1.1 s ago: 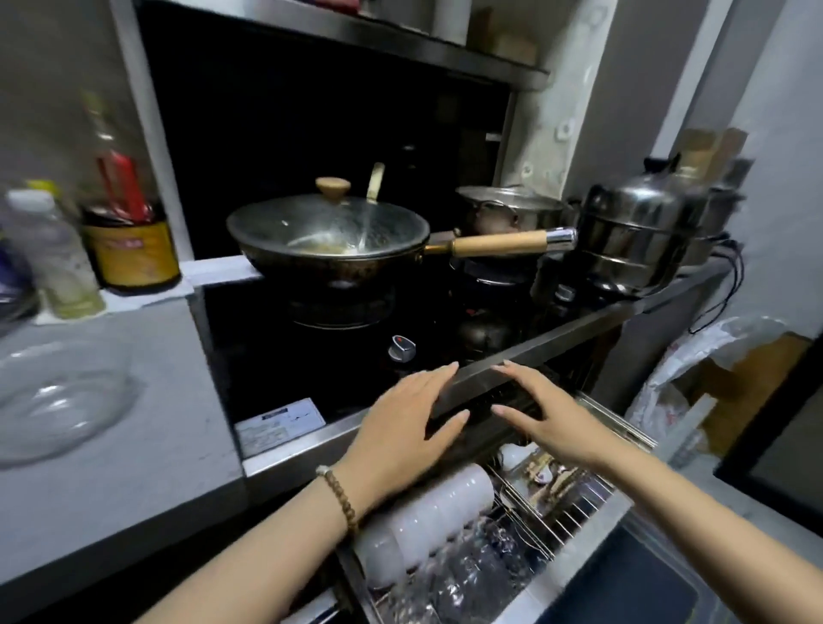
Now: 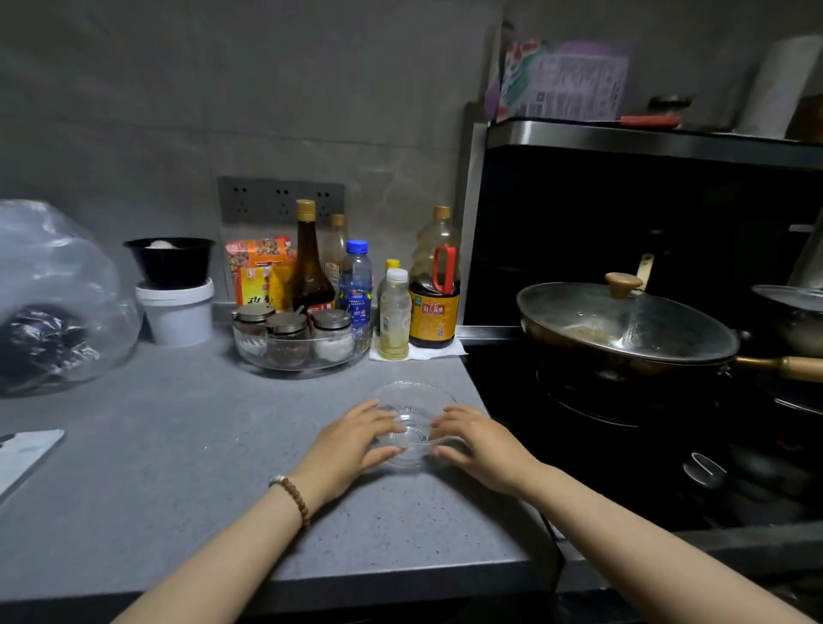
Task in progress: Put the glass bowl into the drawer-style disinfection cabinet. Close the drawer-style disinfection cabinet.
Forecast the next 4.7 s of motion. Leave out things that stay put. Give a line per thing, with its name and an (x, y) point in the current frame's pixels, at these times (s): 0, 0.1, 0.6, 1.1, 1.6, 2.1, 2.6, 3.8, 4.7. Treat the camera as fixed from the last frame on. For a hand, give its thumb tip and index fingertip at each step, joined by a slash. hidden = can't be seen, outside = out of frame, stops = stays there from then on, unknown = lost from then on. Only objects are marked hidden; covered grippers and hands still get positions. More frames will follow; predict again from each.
clear glass bowl: (413, 421) (411, 423) (508, 434) outside outside outside outside outside hidden
left hand: (403, 444)/(408, 419) (403, 446)/(402, 431) (493, 398)/(484, 418) outside/(815, 558) outside outside outside outside (789, 584)/(786, 533)
right hand: (431, 447)/(427, 435) (431, 445)/(429, 439) (513, 422)/(509, 430) outside outside outside outside outside outside

